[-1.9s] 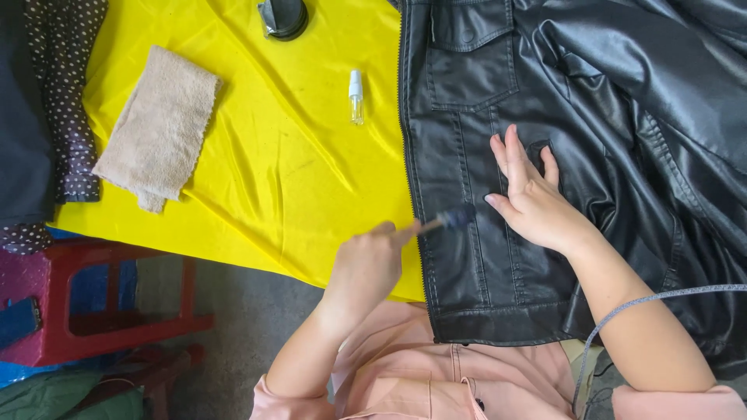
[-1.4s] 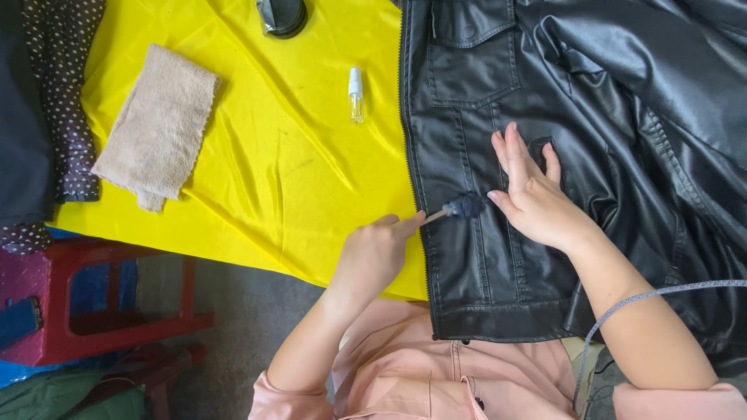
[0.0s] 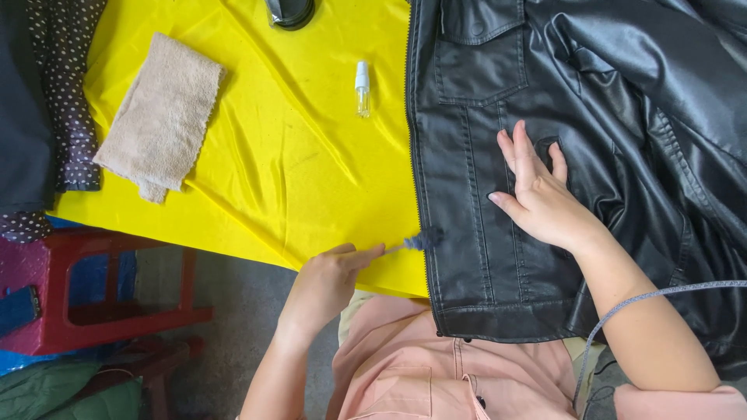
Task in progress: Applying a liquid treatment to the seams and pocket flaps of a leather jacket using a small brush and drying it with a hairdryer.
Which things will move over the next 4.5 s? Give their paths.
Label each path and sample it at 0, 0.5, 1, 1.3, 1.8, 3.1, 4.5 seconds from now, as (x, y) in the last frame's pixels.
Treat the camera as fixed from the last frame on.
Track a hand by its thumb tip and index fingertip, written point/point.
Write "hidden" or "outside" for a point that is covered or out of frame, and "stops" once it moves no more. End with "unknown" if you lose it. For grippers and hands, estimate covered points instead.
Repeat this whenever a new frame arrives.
wooden-handled dauber brush with dark tip: (405, 244) (411, 242) (440, 240) (452, 248) (433, 137) (430, 174) (316, 167)
left hand: (359, 262)/(380, 253) (367, 263)/(388, 252) (386, 258)/(415, 248) (397, 261)/(425, 258) (397, 167)/(415, 152) (395, 195)/(417, 183) (315, 208)/(327, 186)
right hand: (495, 198)/(516, 128) (497, 199)/(516, 130) (497, 198)/(515, 130) (498, 199)/(516, 130) (498, 197)/(515, 128) (501, 197)/(518, 130) (470, 191)/(464, 138)

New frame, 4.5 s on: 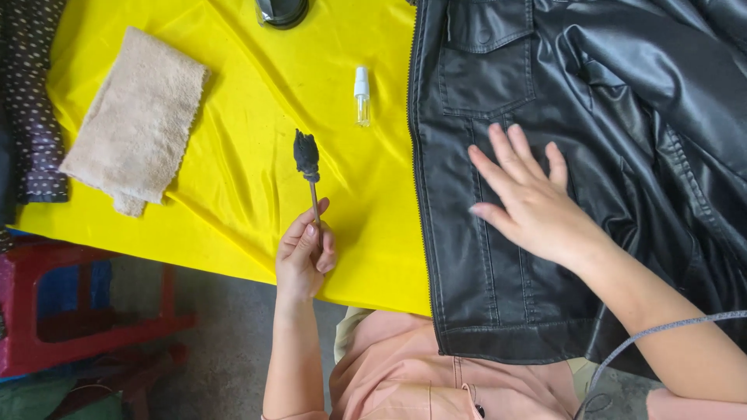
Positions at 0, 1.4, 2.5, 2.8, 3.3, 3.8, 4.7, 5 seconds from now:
wooden-handled dauber brush with dark tip: (313, 182) (305, 223) (308, 228) (308, 226) (316, 206) (272, 25) (326, 31) (438, 197)
left hand: (312, 226)/(325, 202) (309, 243)/(316, 220) (309, 247)/(310, 224) (309, 245)/(312, 220) (314, 226)/(329, 207) (263, 83)/(264, 56) (304, 82)/(311, 53) (385, 211)/(409, 204)
right hand: (477, 209)/(472, 153) (471, 182)/(459, 174) (460, 194)/(491, 109) (466, 178)/(498, 100) (470, 174)/(482, 118) (470, 167)/(457, 139) (502, 160)/(483, 148) (510, 152)/(490, 140)

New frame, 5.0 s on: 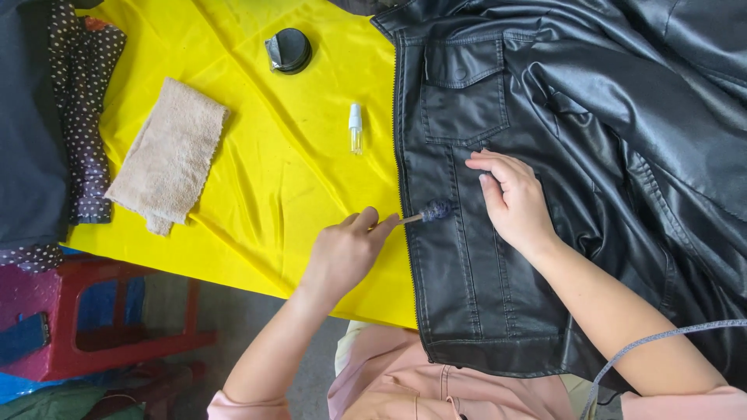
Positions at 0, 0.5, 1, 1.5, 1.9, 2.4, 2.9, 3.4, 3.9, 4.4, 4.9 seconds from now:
wooden-handled dauber brush with dark tip: (420, 217) (429, 223) (430, 216) (432, 183) (427, 174) (436, 173) (429, 172) (405, 183) (401, 194) (400, 209) (419, 227)
left hand: (373, 229)/(394, 224) (389, 237)/(403, 231) (396, 233)/(405, 231) (417, 217)/(425, 199) (408, 208)/(419, 186) (421, 202)/(429, 186) (410, 203)/(419, 185) (381, 215)/(391, 197) (375, 225)/(385, 208) (365, 243)/(384, 222) (373, 257)/(403, 244)

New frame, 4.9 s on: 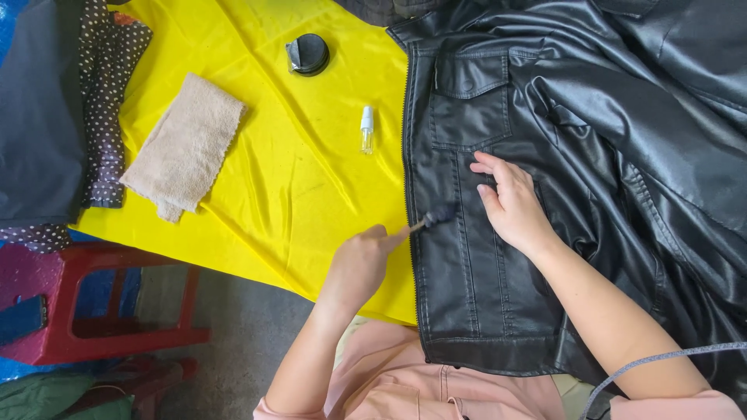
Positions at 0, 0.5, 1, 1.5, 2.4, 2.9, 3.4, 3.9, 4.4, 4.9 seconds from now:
wooden-handled dauber brush with dark tip: (423, 223) (411, 233) (407, 233) (410, 221) (431, 210) (427, 208) (411, 239) (410, 240) (412, 244) (401, 239)
left hand: (377, 249)/(406, 238) (364, 255)/(389, 246) (363, 259)/(386, 246) (361, 252)/(390, 231) (383, 236)/(409, 219) (373, 239)/(401, 219) (362, 263)/(387, 251) (369, 262)/(386, 254) (363, 268)/(385, 256) (357, 272)/(378, 256)

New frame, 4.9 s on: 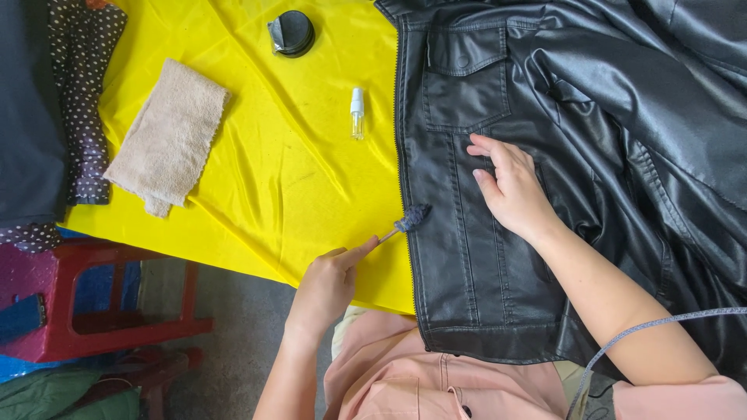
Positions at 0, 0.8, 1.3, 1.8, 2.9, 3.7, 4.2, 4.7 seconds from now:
wooden-handled dauber brush with dark tip: (397, 229) (391, 227) (265, 55) (277, 46) (427, 239) (399, 252) (394, 229) (393, 227)
left hand: (352, 265)/(373, 247) (355, 258)/(371, 243) (247, 97)/(250, 72) (260, 83)/(267, 63) (382, 252)/(399, 248) (354, 262)/(371, 259) (357, 255)/(372, 246) (358, 259)/(371, 246)

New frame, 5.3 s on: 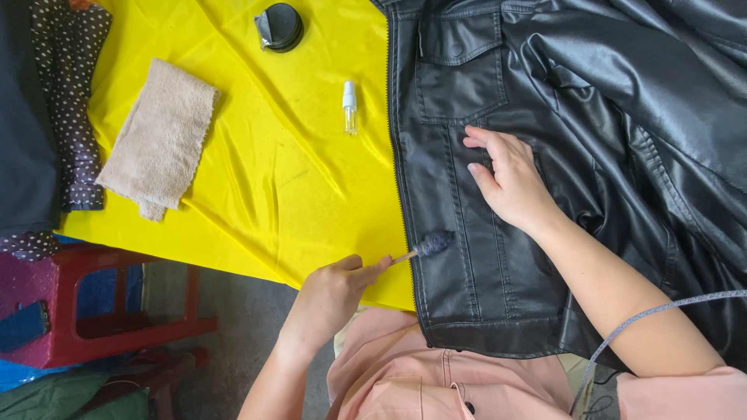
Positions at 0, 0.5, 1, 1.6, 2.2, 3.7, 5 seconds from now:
wooden-handled dauber brush with dark tip: (416, 252) (416, 247) (420, 238) (421, 232) (433, 252) (397, 230) (410, 252)
left hand: (369, 280)/(381, 268) (367, 270)/(383, 260) (375, 265)/(393, 254) (373, 262)/(392, 248) (376, 272)/(396, 262) (351, 268)/(366, 254) (349, 272)/(370, 256)

